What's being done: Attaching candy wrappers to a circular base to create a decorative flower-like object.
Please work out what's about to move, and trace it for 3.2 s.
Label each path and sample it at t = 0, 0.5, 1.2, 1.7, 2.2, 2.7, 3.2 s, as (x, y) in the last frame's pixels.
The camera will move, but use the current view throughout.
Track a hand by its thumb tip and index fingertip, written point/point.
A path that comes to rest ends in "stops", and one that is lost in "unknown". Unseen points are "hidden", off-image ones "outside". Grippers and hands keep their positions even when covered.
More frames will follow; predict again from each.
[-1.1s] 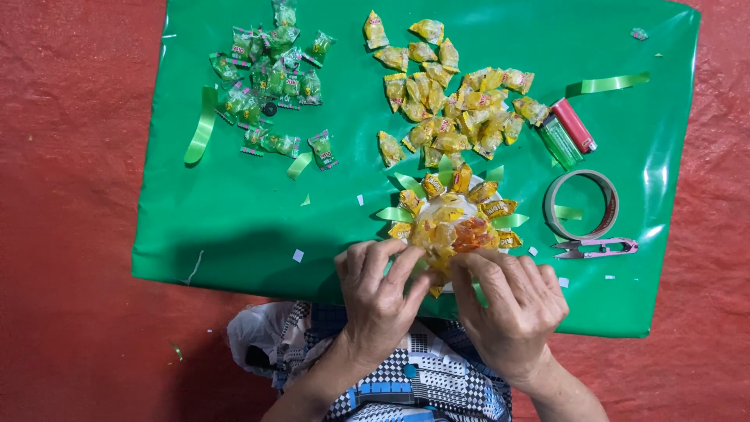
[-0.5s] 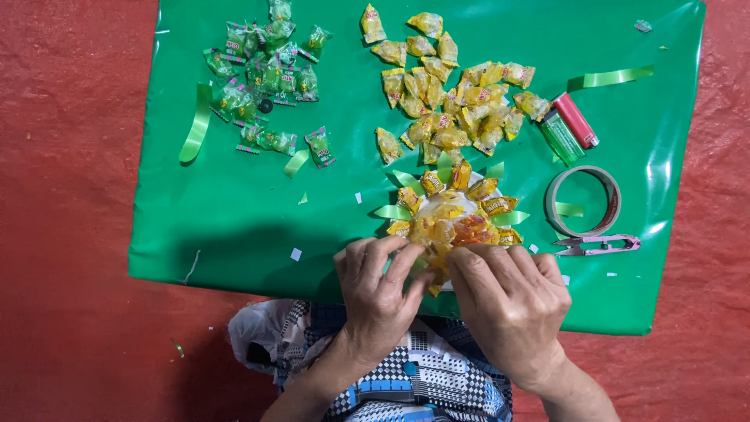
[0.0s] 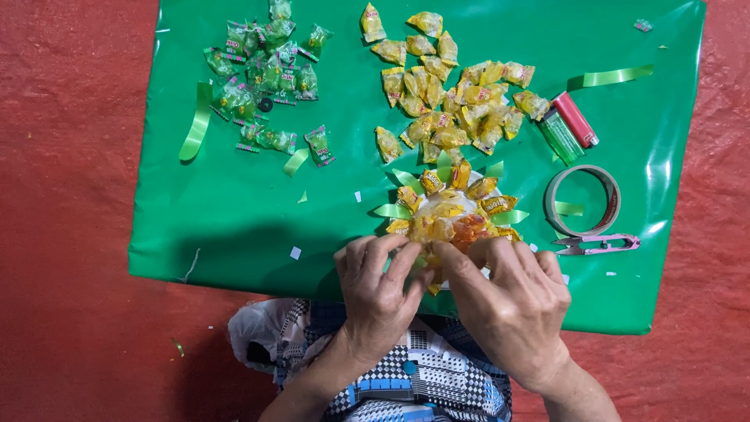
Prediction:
left hand: (426, 265)/(419, 247) (427, 259)/(418, 246) (436, 265)/(420, 253) (448, 262)/(435, 250) (444, 259)/(452, 248) (449, 256)/(450, 243) (432, 272)/(413, 242)
right hand: (447, 246)/(437, 241) (442, 245)/(429, 238) (558, 246)/(557, 237) (566, 241)/(564, 235) (559, 238)/(556, 234) (555, 238)/(552, 232) (544, 250)/(554, 236)

